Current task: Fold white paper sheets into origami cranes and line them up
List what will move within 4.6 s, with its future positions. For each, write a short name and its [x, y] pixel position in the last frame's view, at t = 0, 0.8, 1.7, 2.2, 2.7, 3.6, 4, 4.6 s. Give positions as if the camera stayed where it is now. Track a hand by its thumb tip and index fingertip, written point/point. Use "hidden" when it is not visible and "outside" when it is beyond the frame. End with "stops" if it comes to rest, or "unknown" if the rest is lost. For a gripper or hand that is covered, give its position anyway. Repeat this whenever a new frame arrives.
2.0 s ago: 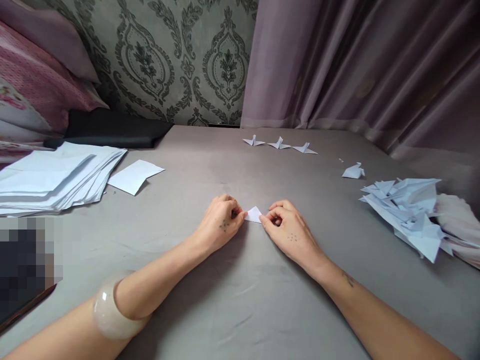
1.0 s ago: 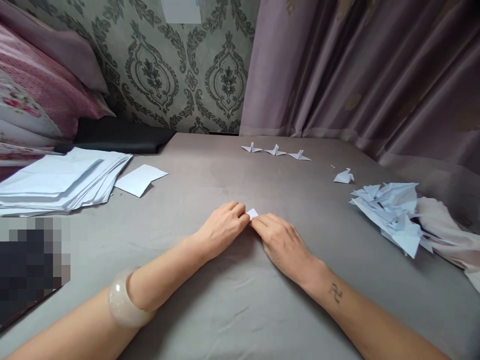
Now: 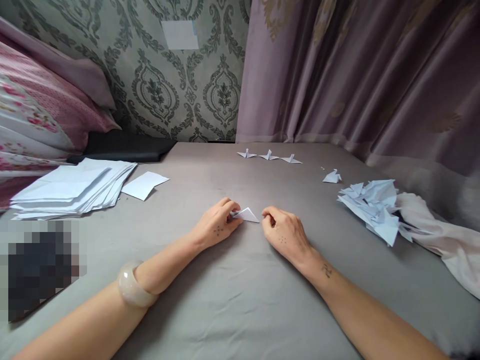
white origami paper: [247, 215] [250, 211] [251, 213] [249, 217] [246, 205] [245, 209] [237, 208] [241, 207]
left hand: [239, 219]/[240, 214] [247, 210]/[245, 210] [247, 207]/[251, 208] [251, 215]/[249, 223] [243, 208]/[236, 217] [240, 205]/[234, 200] [234, 206]/[224, 194] [243, 224]/[243, 220]
right hand: [272, 218]/[262, 217] [256, 214]/[252, 221] [255, 214]/[263, 222] [267, 198]/[264, 200] [243, 208]/[242, 208] [258, 205]/[265, 192] [260, 220]/[242, 214] [258, 223]/[251, 219]

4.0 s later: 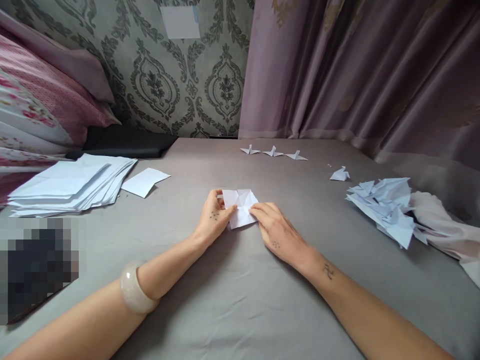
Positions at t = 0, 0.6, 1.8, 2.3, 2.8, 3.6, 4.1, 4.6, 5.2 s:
white origami paper: [241, 207] [245, 206] [247, 203] [244, 202] [246, 201] stops
left hand: [237, 205]/[226, 192] [247, 224]/[246, 220] [246, 211]/[241, 213] [241, 213]/[236, 218] [240, 204]/[244, 192] [238, 218]/[249, 220] [237, 220]/[251, 220] [236, 219]/[256, 220] [242, 219]/[265, 215]
right hand: [265, 220]/[245, 214] [263, 223]/[254, 218] [270, 213]/[264, 215] [267, 223]/[249, 221] [265, 224]/[248, 219] [270, 226]/[249, 217] [274, 218]/[262, 219] [279, 216]/[269, 217] [275, 215]/[267, 213]

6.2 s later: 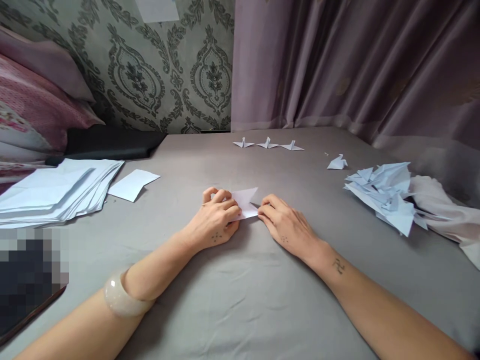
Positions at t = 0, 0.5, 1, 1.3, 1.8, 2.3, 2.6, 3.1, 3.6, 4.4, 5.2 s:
left hand: [237, 216]/[239, 218] [241, 207]/[243, 206] [237, 202]/[240, 198] [237, 210]/[238, 197] [238, 203]/[234, 185] [243, 216]/[250, 216] [240, 218]/[252, 218] [238, 217]/[254, 216] [234, 209]/[238, 214] [246, 211]/[245, 207] [241, 218]/[239, 217]
right hand: [263, 213]/[261, 217] [259, 210]/[262, 215] [265, 220]/[252, 222] [266, 222]/[252, 221] [266, 223]/[247, 215] [267, 224]/[250, 222] [278, 222]/[261, 225] [263, 213]/[263, 211] [271, 209]/[262, 213] [263, 215]/[258, 217] [267, 222]/[248, 217]

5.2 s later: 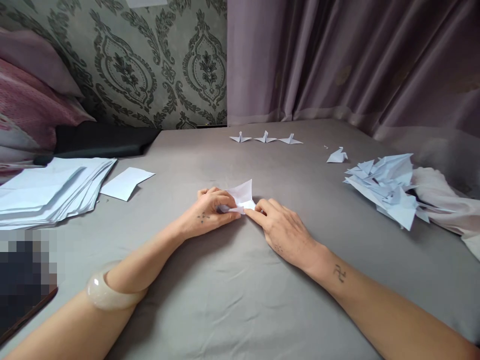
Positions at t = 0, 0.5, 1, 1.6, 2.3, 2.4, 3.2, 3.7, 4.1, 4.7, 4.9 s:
white origami paper: [240, 198] [244, 197] [250, 197] [250, 198] [239, 192] [242, 195] [244, 198] [242, 200] [247, 198] stops
left hand: [238, 215]/[236, 214] [240, 206]/[240, 191] [244, 218]/[250, 217] [243, 221]/[259, 217] [234, 202]/[233, 179] [234, 207]/[240, 200] [246, 212]/[240, 216] [233, 207]/[244, 193] [243, 215]/[248, 215] [242, 220]/[247, 223] [242, 220]/[246, 223]
right hand: [265, 219]/[245, 214] [263, 221]/[249, 218] [268, 223]/[255, 226] [277, 218]/[265, 227] [265, 202]/[255, 204] [267, 205]/[257, 208] [258, 212]/[254, 214] [264, 221]/[249, 219] [267, 224]/[257, 228] [264, 208]/[264, 208] [263, 206]/[263, 207]

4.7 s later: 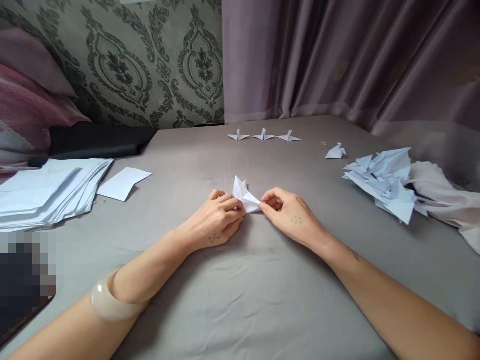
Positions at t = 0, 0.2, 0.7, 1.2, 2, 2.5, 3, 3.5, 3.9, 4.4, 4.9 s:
white origami paper: [245, 197] [245, 197] [247, 198] [247, 197] [261, 213] [240, 192] [246, 196] [246, 200] [250, 199] [250, 198] [247, 203]
left hand: [241, 218]/[246, 221] [241, 218]/[245, 221] [241, 219]/[248, 221] [239, 219]/[253, 218] [254, 206]/[257, 205] [227, 186]/[231, 189] [235, 195]/[244, 196] [235, 196]/[235, 198] [241, 204]/[242, 193] [241, 203]/[241, 199] [243, 203]/[242, 203]
right hand: [263, 206]/[263, 205] [262, 203]/[262, 204] [273, 200]/[271, 191] [263, 203]/[260, 203] [274, 182]/[266, 196] [251, 201]/[263, 194] [253, 203]/[256, 194] [253, 206]/[253, 194] [254, 206]/[255, 194] [253, 205]/[253, 194] [257, 200]/[253, 196]

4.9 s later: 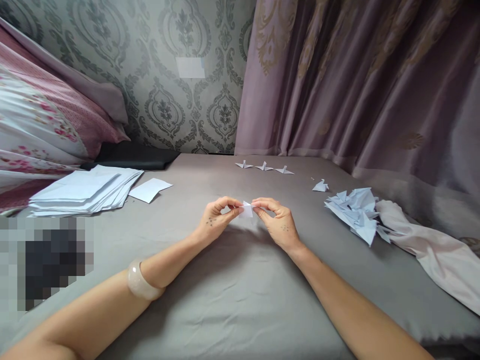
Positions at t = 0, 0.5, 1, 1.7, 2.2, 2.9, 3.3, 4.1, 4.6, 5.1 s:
white origami paper: [247, 210] [245, 216] [245, 219] [246, 210] [248, 214] [245, 214] [242, 210] [230, 207] [233, 209] [235, 214]
left hand: [244, 209]/[243, 210] [245, 210]/[240, 214] [246, 212]/[243, 210] [242, 211]/[237, 207] [248, 214]/[247, 218] [246, 213]/[246, 219] [247, 217]/[242, 223] [225, 203]/[233, 205] [227, 209]/[234, 212] [227, 213]/[234, 212]
right hand: [254, 208]/[251, 206] [252, 211]/[251, 209] [249, 211]/[251, 212] [246, 213]/[247, 209] [249, 211]/[248, 213] [247, 211]/[246, 217] [244, 210]/[245, 213] [237, 206]/[229, 206] [239, 210]/[233, 212] [245, 216]/[238, 214]

